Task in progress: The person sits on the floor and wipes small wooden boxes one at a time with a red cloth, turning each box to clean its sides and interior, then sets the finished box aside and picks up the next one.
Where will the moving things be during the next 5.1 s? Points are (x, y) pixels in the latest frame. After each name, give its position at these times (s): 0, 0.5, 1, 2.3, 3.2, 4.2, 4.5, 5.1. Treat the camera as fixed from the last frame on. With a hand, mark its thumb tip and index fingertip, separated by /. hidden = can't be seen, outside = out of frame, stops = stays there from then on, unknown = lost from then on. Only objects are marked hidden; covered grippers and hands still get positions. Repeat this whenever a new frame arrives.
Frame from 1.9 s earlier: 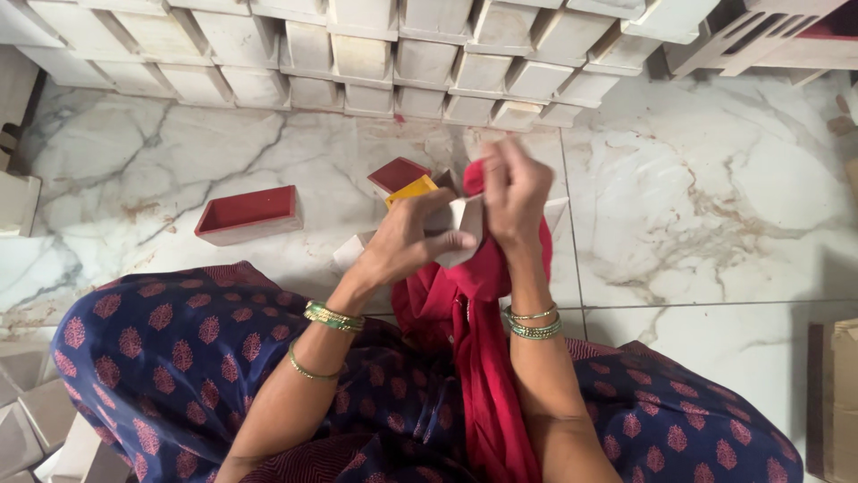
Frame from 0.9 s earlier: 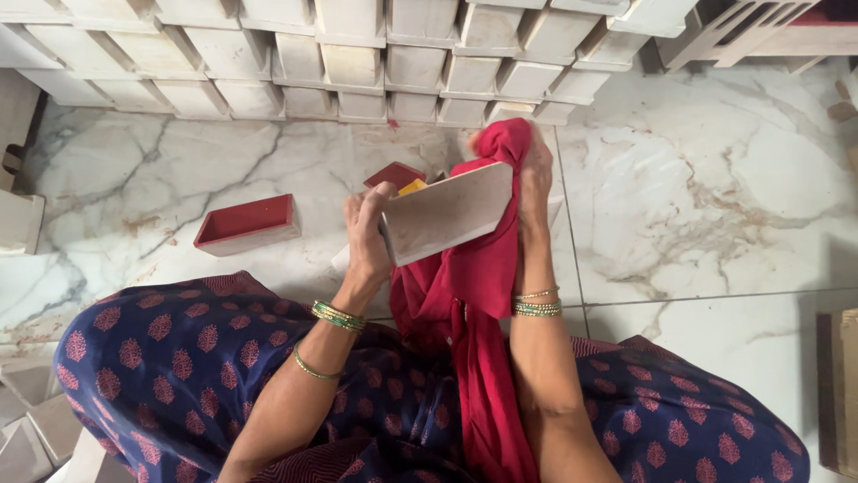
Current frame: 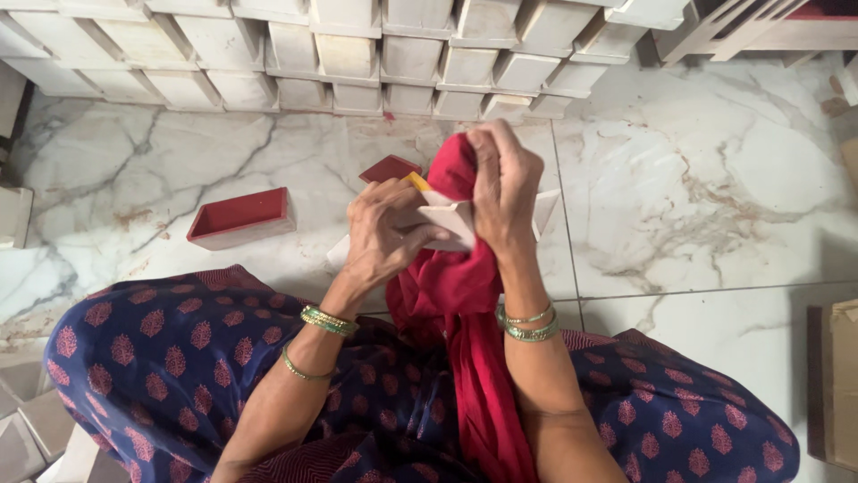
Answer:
red cloth: (456, 275) (447, 280) (432, 283) (496, 236) (447, 262) (409, 288) (415, 296) (433, 293)
white wooden box with yellow interior: (440, 217) (420, 188) (368, 160) (325, 210) stops
white wooden box with red interior: (241, 219) (241, 219) (241, 219) (232, 221) (428, 121) (366, 178) (377, 172) (410, 186)
left hand: (448, 237)/(427, 210) (401, 166)/(415, 176) (333, 147)/(353, 146) (294, 206)/(268, 200) (426, 218)/(416, 175) (378, 170)/(373, 125) (384, 178)/(382, 132) (408, 185)/(399, 141)
right hand: (480, 134)/(476, 143) (508, 138)/(505, 131) (428, 170)/(423, 164) (612, 111)/(597, 129) (468, 151)/(477, 141) (403, 173)/(390, 150) (397, 212)/(389, 199) (436, 169)/(429, 145)

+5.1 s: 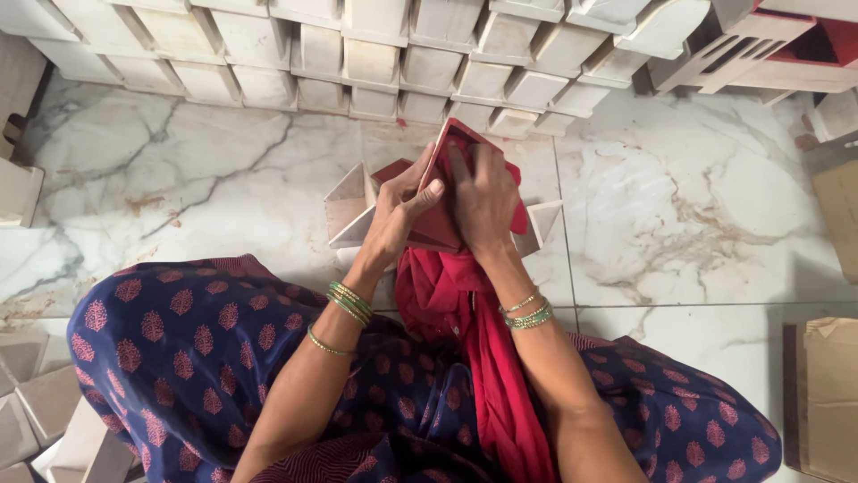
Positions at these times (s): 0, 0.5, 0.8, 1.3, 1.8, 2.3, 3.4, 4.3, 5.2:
red cloth: (453, 288) (449, 277) (448, 284) (446, 273) (446, 281) (442, 289) (459, 268) (443, 256) (469, 271)
white wooden box with red interior: (453, 181) (416, 153) (458, 160) (457, 158) (463, 162) (441, 154) (446, 183) (384, 131) (434, 202)
left hand: (441, 183)/(430, 144) (392, 152)/(391, 116) (413, 165)/(437, 145) (425, 171)/(446, 155) (427, 176)/(444, 149) (403, 170)/(413, 130) (437, 186)/(430, 134) (337, 127)/(364, 117) (464, 242)/(452, 180)
right hand: (462, 172)/(457, 149) (464, 208)/(446, 204) (441, 172)/(449, 169) (440, 165)/(438, 133) (447, 154)/(450, 148) (430, 221)/(414, 217) (479, 157)/(469, 117) (475, 184)/(458, 155) (489, 211)/(485, 187)

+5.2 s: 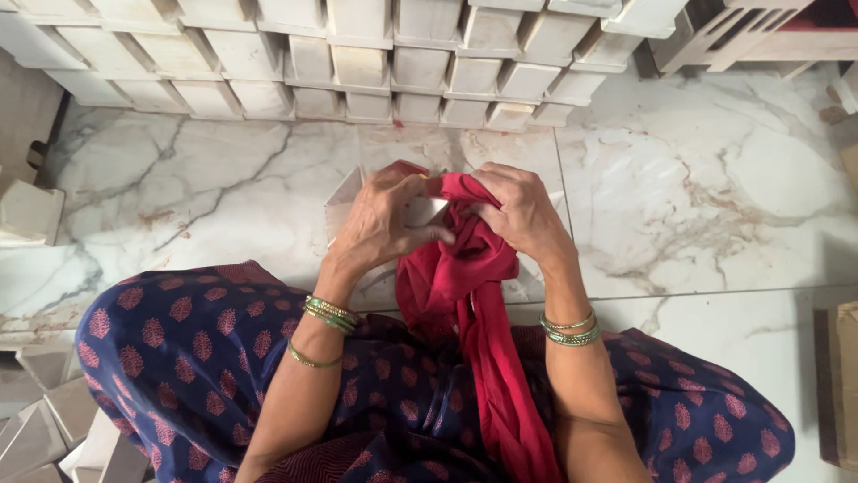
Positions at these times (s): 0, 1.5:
white wooden box with red interior: (418, 201) (431, 188)
left hand: (451, 240)/(436, 178) (336, 157)/(363, 164)
right hand: (477, 207)/(471, 184) (508, 137)/(482, 144)

